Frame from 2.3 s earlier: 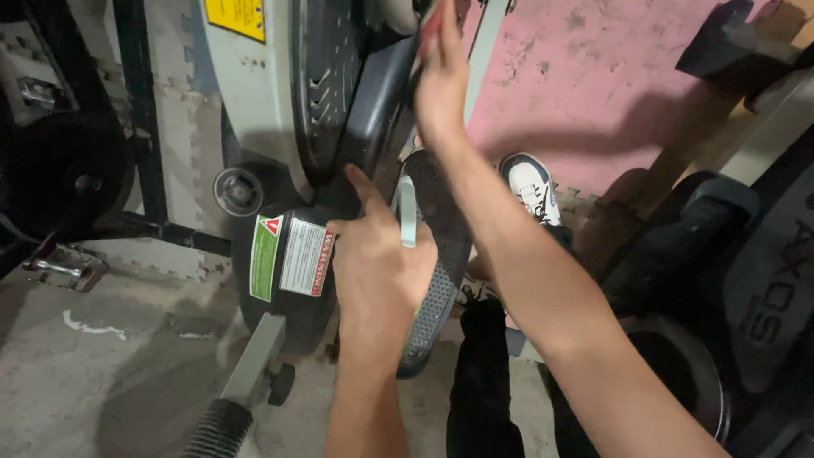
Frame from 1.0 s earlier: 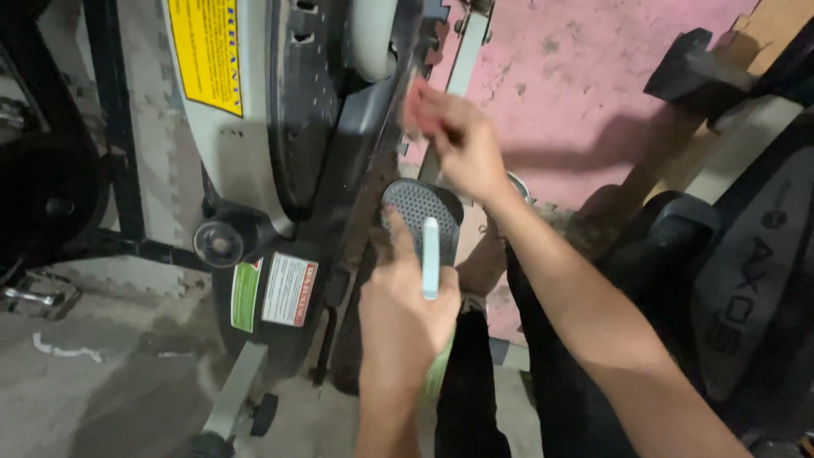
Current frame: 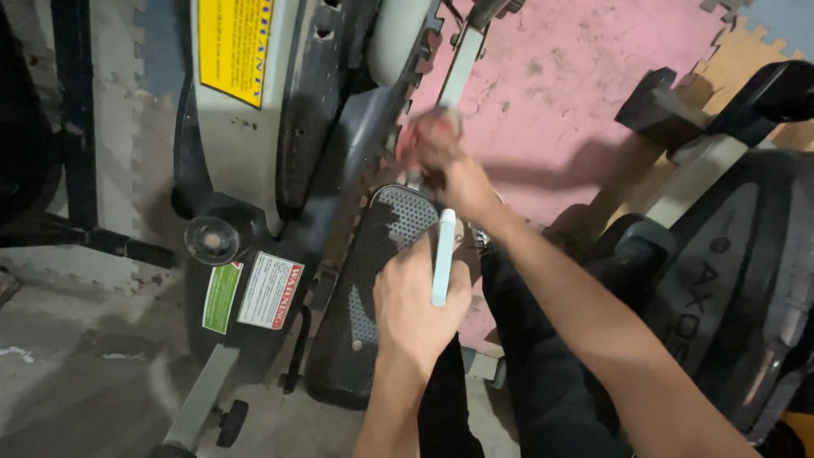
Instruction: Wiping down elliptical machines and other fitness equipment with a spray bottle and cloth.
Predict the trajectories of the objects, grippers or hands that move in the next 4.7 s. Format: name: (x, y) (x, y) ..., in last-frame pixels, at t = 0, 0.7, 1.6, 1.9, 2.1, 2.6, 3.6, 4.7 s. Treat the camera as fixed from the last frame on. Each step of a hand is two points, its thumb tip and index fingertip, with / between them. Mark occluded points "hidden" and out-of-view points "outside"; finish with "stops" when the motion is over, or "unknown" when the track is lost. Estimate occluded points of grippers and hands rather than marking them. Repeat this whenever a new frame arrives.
green spray bottle with pale blue head: (441, 277) (409, 347) outside outside hidden hidden hidden hidden
red and beige cleaning cloth: (426, 137) (432, 130) outside outside outside outside outside hidden
left hand: (451, 261)/(452, 235) (419, 328)/(410, 316) outside unknown
right hand: (435, 180)/(415, 153) (453, 158)/(431, 148) outside outside outside outside outside unknown

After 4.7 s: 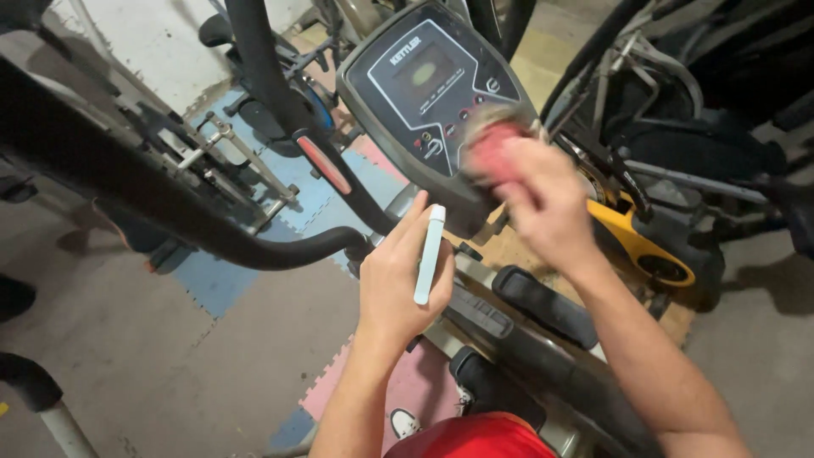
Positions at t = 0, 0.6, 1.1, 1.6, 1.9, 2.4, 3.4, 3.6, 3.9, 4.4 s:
green spray bottle with pale blue head: (426, 271) (472, 259) (459, 241) (457, 239) (460, 240) (461, 244) (436, 257) (441, 257) (445, 253) (441, 249)
red and beige cleaning cloth: (493, 145) (403, 26) (517, 140) (472, 45) (451, 23) (446, 19) (432, 114) (478, 113) (393, 65) (388, 62)
left hand: (445, 254)/(437, 212) (479, 237)/(459, 196) (467, 213)/(442, 173) (462, 218)/(435, 170) (465, 221)/(438, 171) (463, 228)/(438, 174) (451, 233)/(430, 181) (456, 235)/(438, 183) stops
right hand: (509, 186)/(514, 143) (418, 30)/outside (541, 157)/(526, 131) (481, 64)/(477, 32) (471, 43)/(463, 16) (460, 33)/(462, 19) (454, 151)/(420, 127) (489, 150)/(456, 135) (403, 89)/(377, 59) (397, 76)/(387, 65)

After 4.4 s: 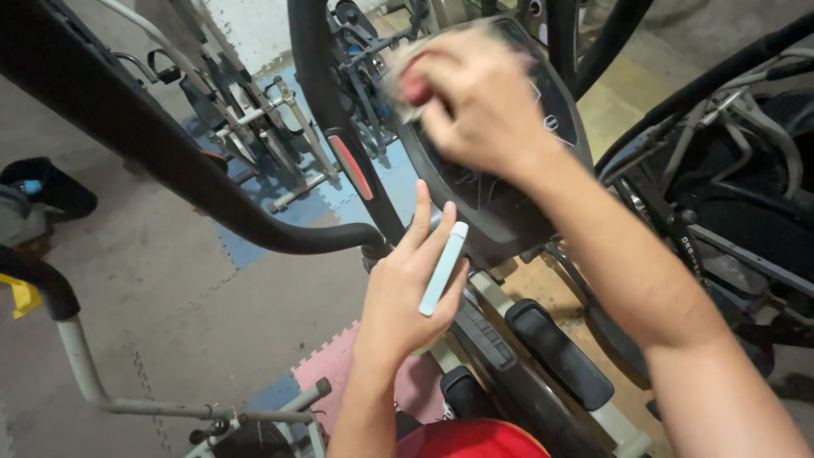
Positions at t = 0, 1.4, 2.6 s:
green spray bottle with pale blue head: (438, 282) (441, 290) (424, 272)
red and beige cleaning cloth: (435, 76) (524, 191) (463, 66)
left hand: (462, 268)/(455, 212) (463, 275)/(463, 232) (442, 262)/(437, 233)
right hand: (440, 93)/(433, 79) (507, 229)/(483, 197) (452, 89)/(440, 65)

